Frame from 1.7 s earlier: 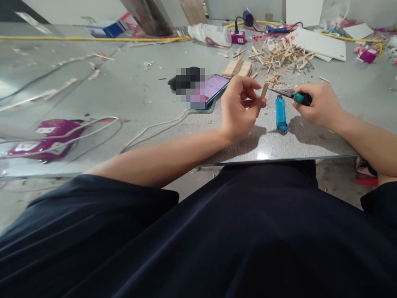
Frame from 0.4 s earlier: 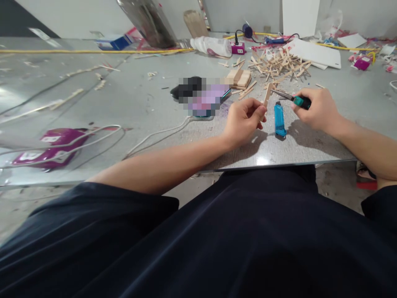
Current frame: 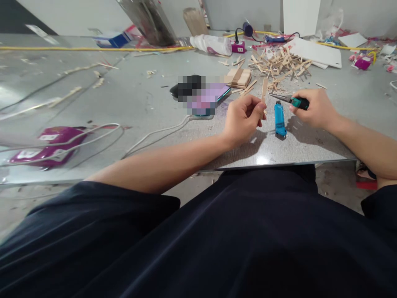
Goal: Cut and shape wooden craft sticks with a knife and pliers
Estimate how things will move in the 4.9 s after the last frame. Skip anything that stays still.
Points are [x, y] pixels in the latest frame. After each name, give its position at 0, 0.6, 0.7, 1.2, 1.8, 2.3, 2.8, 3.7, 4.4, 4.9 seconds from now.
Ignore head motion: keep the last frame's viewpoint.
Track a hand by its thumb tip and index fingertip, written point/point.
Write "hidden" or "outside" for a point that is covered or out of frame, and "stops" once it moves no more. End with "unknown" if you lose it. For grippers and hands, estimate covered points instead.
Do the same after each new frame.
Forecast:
needle-nose pliers with green and black handles: [293, 101] [293, 105] [292, 105] [292, 105] [292, 107] [292, 110] [290, 114] [291, 104] stops
wooden craft stick: [264, 96] [267, 98] [267, 98] [268, 97] [270, 100] [270, 102] [268, 102] [267, 94] stops
right hand: [290, 109]/[292, 108] [291, 112]/[292, 111] [290, 113]/[292, 112] [290, 114]/[292, 113] [286, 116]/[292, 116] [283, 120]/[299, 119] [281, 133]/[294, 132] [286, 112]/[291, 113] [283, 115]/[294, 117] [285, 111]/[295, 114]

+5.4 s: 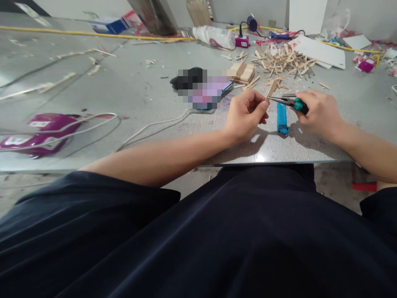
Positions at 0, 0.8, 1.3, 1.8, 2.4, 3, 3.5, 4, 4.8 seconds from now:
needle-nose pliers with green and black handles: [295, 103] [293, 108] [293, 108] [296, 103] [293, 108] [291, 116] [290, 114] [295, 106] [294, 109]
wooden craft stick: [270, 94] [270, 97] [269, 95] [270, 95] [265, 110] [265, 112] [264, 111] [265, 108] [269, 116]
left hand: [273, 101]/[264, 107] [271, 103]/[266, 109] [270, 103]/[266, 108] [274, 103]/[266, 109] [274, 93]/[266, 102] [276, 97]/[260, 107] [271, 98]/[262, 105] [275, 90]/[264, 103] [272, 106]/[265, 107]
right hand: [294, 111]/[293, 107] [283, 117]/[297, 119] [284, 119]/[296, 121] [294, 112]/[293, 107] [296, 115]/[291, 106] [285, 127]/[296, 127] [285, 124]/[294, 124] [289, 112]/[290, 112] [294, 115]/[293, 112]

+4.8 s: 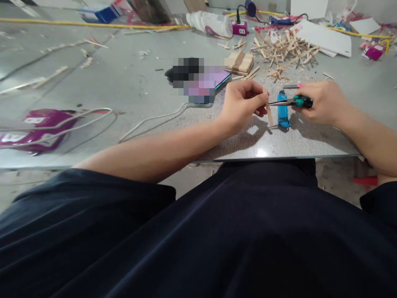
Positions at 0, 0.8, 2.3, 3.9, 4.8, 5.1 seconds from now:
left hand: [272, 98]/[264, 99] [275, 100]/[265, 103] [270, 94]/[264, 100] [274, 94]/[263, 100] [276, 92]/[264, 102] [281, 96]/[267, 106]
right hand: [296, 108]/[294, 104] [295, 110]/[296, 109] [296, 107]/[295, 106] [295, 110]/[295, 110] [285, 118]/[298, 115] [284, 120]/[294, 116]

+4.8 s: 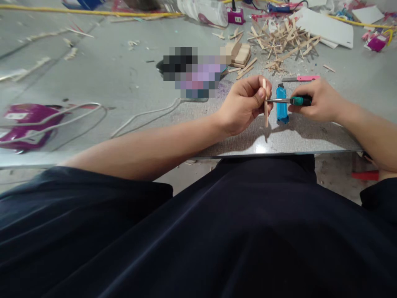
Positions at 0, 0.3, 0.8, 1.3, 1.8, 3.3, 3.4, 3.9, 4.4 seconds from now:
needle-nose pliers with green and black handles: [293, 101] [294, 102] [292, 109] [295, 101] [294, 97] [293, 97] [293, 98] [296, 94] [297, 91]
wooden craft stick: [265, 103] [267, 107] [265, 116] [269, 106] [267, 103] [266, 102] [267, 102] [269, 92] [270, 90]
left hand: [275, 85]/[262, 95] [280, 89]/[265, 100] [293, 97]/[262, 107] [276, 86]/[267, 95] [275, 85]/[268, 93] [274, 90]/[263, 93] [274, 91]/[264, 94] [274, 99]/[268, 95] [275, 97]/[268, 92]
right hand: [284, 112]/[297, 110] [283, 115]/[294, 111] [281, 119]/[286, 116] [286, 111]/[288, 107] [286, 108]/[289, 105] [289, 105]/[298, 104] [291, 106]/[299, 103] [291, 103]/[300, 102] [287, 100]/[296, 100]

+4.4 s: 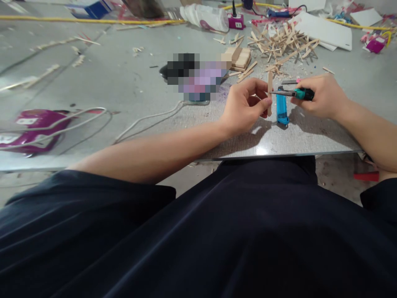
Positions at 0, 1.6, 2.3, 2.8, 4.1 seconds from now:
left hand: [275, 100]/[268, 95] [276, 99]/[269, 95] [279, 99]/[268, 96] [279, 98]/[271, 93] [273, 98]/[274, 88]

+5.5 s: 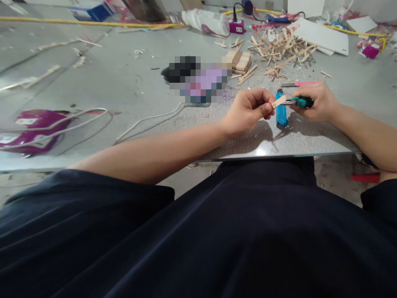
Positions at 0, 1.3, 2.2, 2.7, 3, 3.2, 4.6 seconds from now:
needle-nose pliers with green and black handles: [297, 102] [298, 93] [298, 96] [297, 95] [298, 94] hidden [298, 88]
wooden craft stick: [276, 103] [275, 87] [278, 98] [275, 94] [276, 95] [269, 86] [270, 85]
left hand: [282, 107]/[269, 109] [272, 89]/[262, 99] [264, 99]/[264, 103] [262, 97]/[260, 99] [262, 97]/[262, 101] [258, 88]/[257, 93] [265, 90]/[262, 91]
right hand: [284, 112]/[291, 109] [292, 101]/[296, 101] [296, 102]/[292, 102] [300, 101]/[298, 100] [298, 101]/[296, 100] unknown

